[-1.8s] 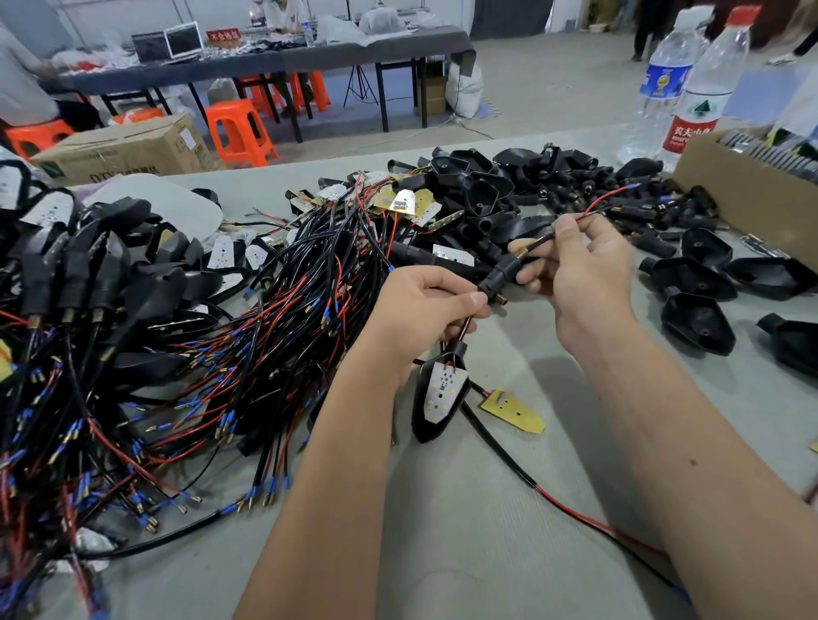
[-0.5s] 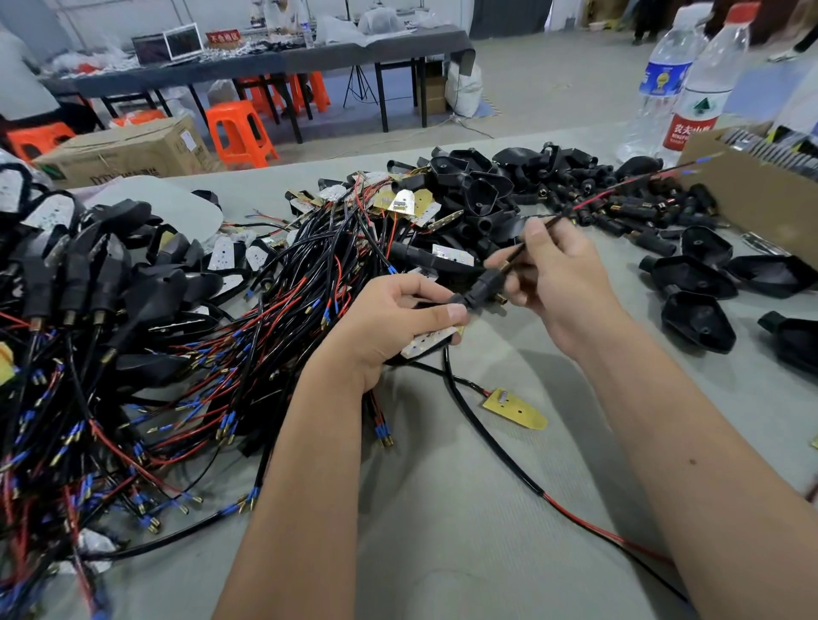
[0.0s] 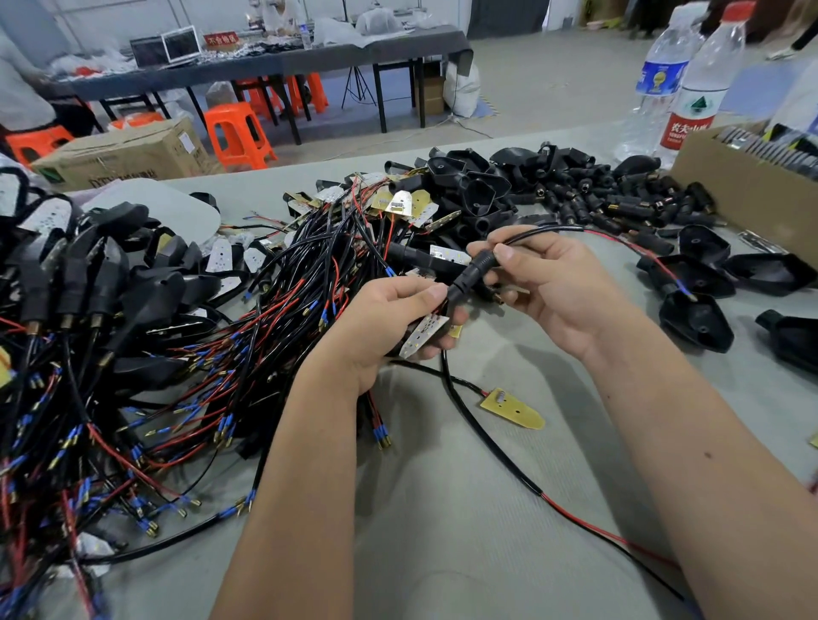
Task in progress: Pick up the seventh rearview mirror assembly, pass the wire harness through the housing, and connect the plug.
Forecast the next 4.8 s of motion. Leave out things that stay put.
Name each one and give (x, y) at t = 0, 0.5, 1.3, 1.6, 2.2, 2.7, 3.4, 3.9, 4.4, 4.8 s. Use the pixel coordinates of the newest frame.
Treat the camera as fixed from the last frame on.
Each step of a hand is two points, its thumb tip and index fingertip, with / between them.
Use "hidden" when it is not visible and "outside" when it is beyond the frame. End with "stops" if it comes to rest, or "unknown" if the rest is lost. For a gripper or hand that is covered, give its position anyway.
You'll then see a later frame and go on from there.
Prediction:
black housing assembly with stem and wires: (428, 327) (428, 298) (428, 309) (426, 308) (427, 314) (425, 315) (423, 318) (425, 321) (426, 312) (428, 312)
left hand: (439, 292)/(454, 303) (439, 311)/(444, 302) (445, 333)/(444, 324) (443, 332)/(439, 320) (424, 302)/(443, 314) (425, 308)/(443, 309) (419, 312)/(438, 314) (444, 294)/(441, 316) (435, 300)/(443, 308) (426, 321)/(444, 314)
right hand: (493, 253)/(492, 241) (504, 254)/(501, 240) (504, 282)/(503, 271) (505, 280)/(505, 268) (501, 278)/(502, 266) (502, 280)/(502, 267) (492, 286)/(492, 277) (494, 284)/(489, 272) (532, 256)/(525, 256) (517, 265)/(516, 262)

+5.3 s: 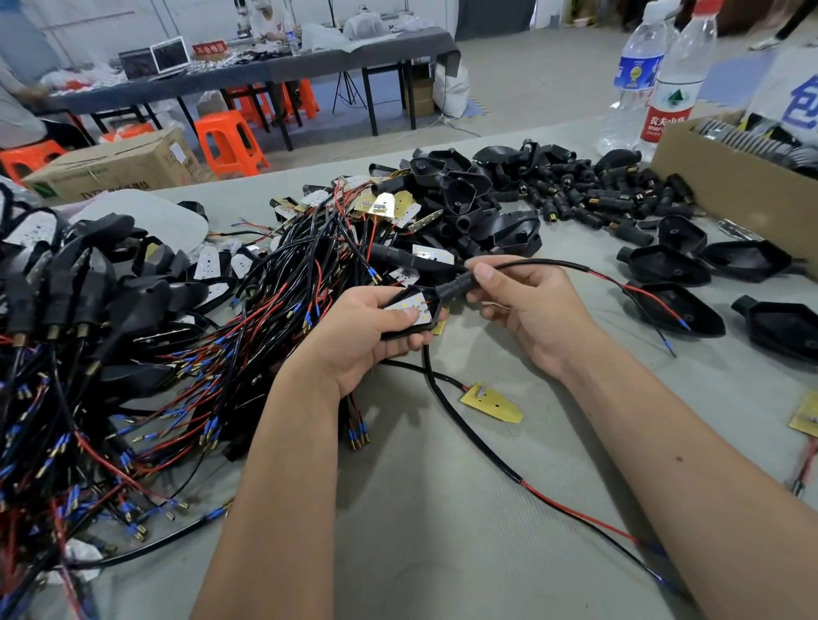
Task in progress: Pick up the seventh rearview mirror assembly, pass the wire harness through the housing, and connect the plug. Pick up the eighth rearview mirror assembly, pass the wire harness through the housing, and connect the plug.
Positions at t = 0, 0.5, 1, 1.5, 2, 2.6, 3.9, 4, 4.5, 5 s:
black housing assembly with stem and wires: (413, 309) (412, 314) (430, 295) (427, 293) (430, 297) (405, 295) (107, 273) (114, 277) (171, 288) hidden
wire harness with LED board: (801, 476) (801, 476) (801, 476) (801, 476) (801, 476) (801, 476) (801, 476) (801, 476) (801, 476) (726, 568)
left hand: (414, 317)/(432, 309) (414, 320)/(434, 312) (410, 300)/(434, 298) (409, 302)/(422, 296) (409, 309)/(420, 297) (387, 309)/(406, 297) (77, 349)/(44, 334) (103, 329)/(73, 308) (443, 309)/(466, 309) (790, 472)/(783, 459)
right hand: (479, 270)/(469, 266) (469, 288)/(460, 281) (502, 256)/(481, 267) (529, 248)/(505, 258) (470, 277)/(466, 280) (441, 301)/(447, 271) (109, 327)/(137, 324) (134, 302)/(155, 322) (455, 257)/(461, 277) (706, 275)/(714, 298)

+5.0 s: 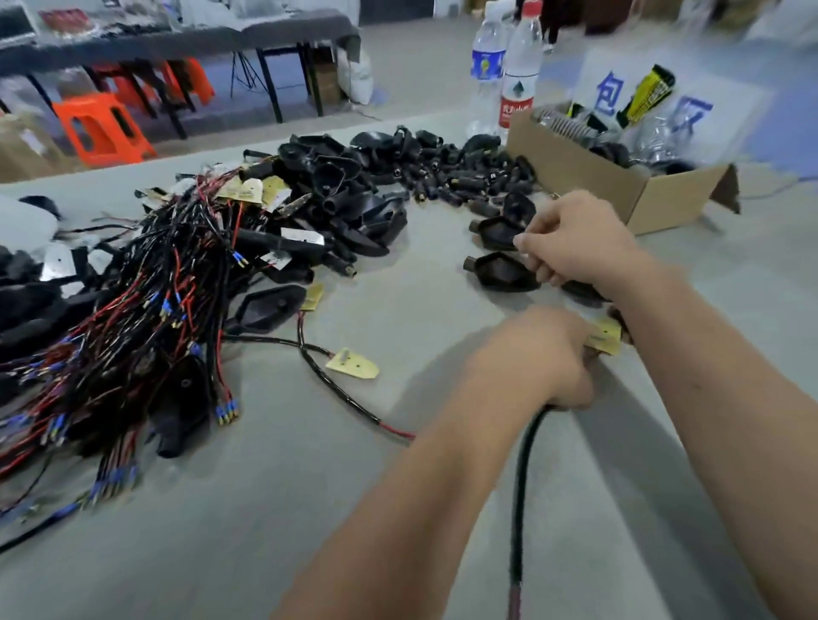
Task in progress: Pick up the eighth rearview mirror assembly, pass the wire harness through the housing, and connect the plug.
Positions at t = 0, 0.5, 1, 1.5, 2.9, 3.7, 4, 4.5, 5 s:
wire harness with LED board: (524, 460) (405, 344) (498, 302) (457, 234) (416, 232) (396, 231) (396, 235) (297, 235) (335, 291)
black plastic housing: hidden hidden hidden (382, 264) (333, 274) (358, 263) (359, 253) (420, 234) (417, 243)
left hand: (570, 382)/(558, 371) (408, 270)/(402, 278) (458, 252)/(487, 240) (385, 276)/(364, 283) (356, 299)/(317, 263) (298, 273)/(310, 269) (284, 257)/(301, 262) (171, 254)/(173, 268) (169, 242)/(199, 248)
right hand: (522, 238)/(527, 255) (437, 281)/(448, 310) (496, 230)/(480, 250) (446, 234)/(451, 234) (366, 250)/(382, 243) (338, 267)/(350, 258) (353, 253)/(354, 250) (425, 224)/(413, 224) (431, 229)/(398, 229)

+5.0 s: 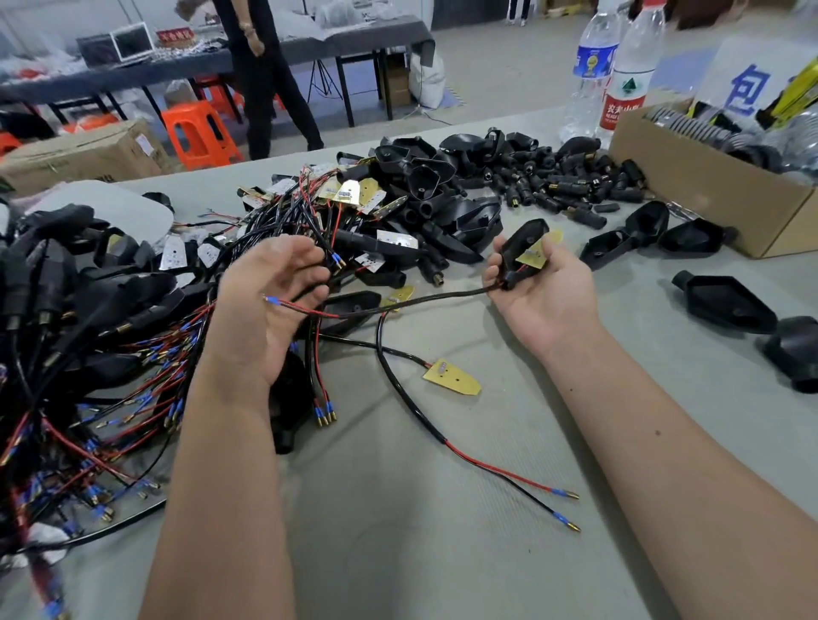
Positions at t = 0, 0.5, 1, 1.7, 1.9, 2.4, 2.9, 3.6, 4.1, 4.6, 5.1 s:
wire harness with LED board: (428, 298) (425, 347) (436, 322) (422, 287) (423, 286) (421, 284) (422, 287) (388, 284) (378, 275) (385, 303) (373, 298)
black plastic housing: (521, 252) (531, 254) (518, 251) (495, 255) (500, 253) (487, 260) (496, 258) (513, 254) (516, 252) (511, 281) (519, 286)
left hand: (286, 242)/(312, 249) (440, 295)/(434, 302) (455, 315)/(457, 319) (412, 292)/(417, 290) (416, 293)/(419, 294) (415, 286)/(423, 288) (415, 283)/(422, 290) (338, 289)/(351, 299) (341, 277)/(336, 286) (356, 260)/(356, 296) (306, 255)/(327, 279)
right hand: (537, 238)/(502, 236) (511, 235)/(505, 240) (498, 241)/(492, 233) (514, 236)/(489, 235) (504, 243)/(494, 232) (487, 250)/(479, 241) (494, 247)/(484, 242) (511, 246)/(508, 239) (512, 244)/(509, 237) (385, 311)/(387, 307) (404, 303)/(410, 311)

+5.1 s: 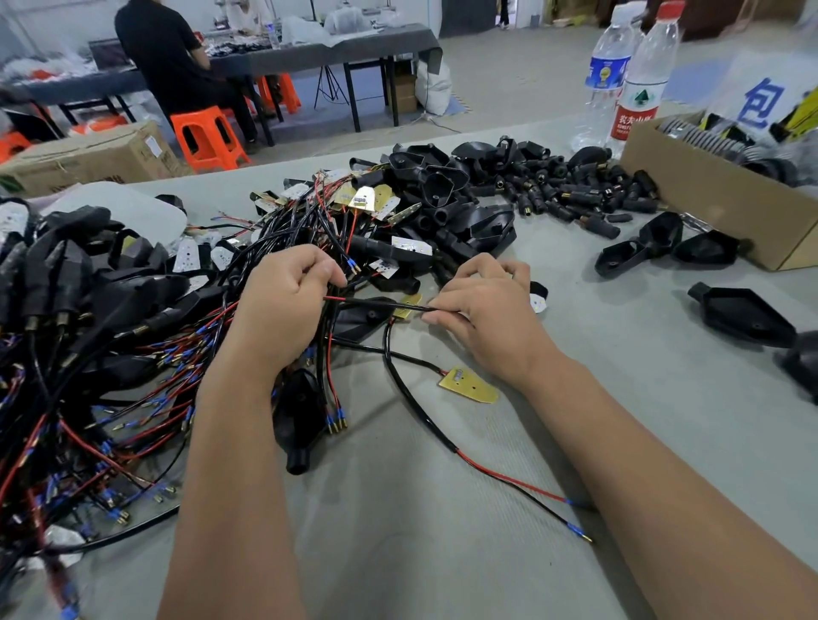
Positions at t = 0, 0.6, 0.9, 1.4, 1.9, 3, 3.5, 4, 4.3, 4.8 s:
wire harness with LED board: (390, 304) (416, 313) (436, 306) (432, 307) (414, 308) (400, 382) (406, 392) (407, 396) (405, 394) (412, 380)
black plastic housing: (533, 294) (553, 329) (553, 329) (553, 329) (540, 345) (542, 443) (545, 459) stops
black stem plug with threaded tip: hidden hidden hidden (525, 238) (525, 297) (522, 306) (489, 258) (472, 264) (465, 271) (464, 269)
left hand: (324, 261)/(345, 285) (292, 236)/(298, 237) (319, 226)/(332, 225) (313, 243)/(319, 235) (283, 253)/(283, 244) (348, 229)/(347, 230) (434, 280)/(432, 279) (438, 289)/(415, 286) (437, 293)/(415, 292) (425, 287)/(422, 272)
right hand: (420, 310)/(425, 318) (448, 253)/(479, 303) (595, 237)/(590, 226) (525, 254)/(512, 238) (486, 321)/(515, 319) (481, 314)/(501, 330) (482, 218)/(486, 249) (468, 234)/(466, 256) (458, 243)/(458, 265) (461, 243)/(463, 262)

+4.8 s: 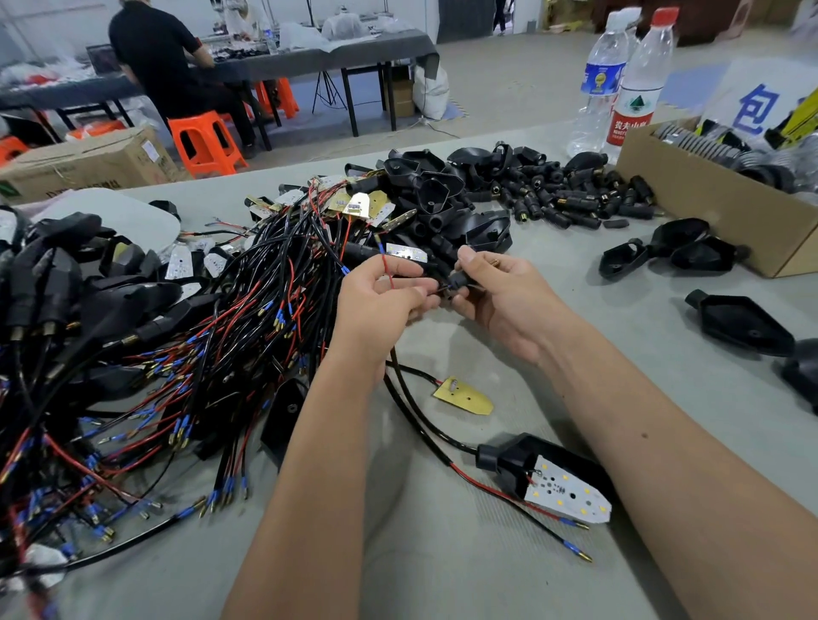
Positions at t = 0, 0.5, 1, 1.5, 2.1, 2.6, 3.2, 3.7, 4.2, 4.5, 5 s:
wire harness with LED board: (406, 390) (412, 382) (428, 362) (433, 364) (474, 364) (464, 362) (473, 356) (473, 348) (464, 353) (464, 353) (462, 369)
black plastic housing: (542, 470) (552, 477) (556, 479) (559, 481) (577, 501) (578, 500) (574, 496) (569, 482) (565, 480) stops
black stem plug with threaded tip: (459, 277) (463, 269) (484, 254) (471, 264) (490, 246) (471, 260) (486, 252) (501, 251) (487, 259) (486, 256) (475, 252)
left hand: (420, 295)/(416, 281) (411, 281)/(408, 276) (422, 282)/(405, 275) (423, 281)/(427, 263) (449, 294)/(435, 295) (441, 297)/(402, 285) (393, 239)/(428, 254) (383, 224)/(414, 234) (434, 270)/(441, 275) (449, 274)/(458, 282) (445, 267)/(451, 275)
right hand: (456, 251)/(458, 270) (450, 270)/(446, 267) (473, 245)/(468, 247) (453, 275)/(451, 262) (469, 247)/(461, 244) (453, 265)/(443, 270) (467, 248)/(459, 245) (485, 241)/(474, 240) (505, 228)/(472, 253) (507, 221)/(465, 244) (490, 221)/(446, 239)

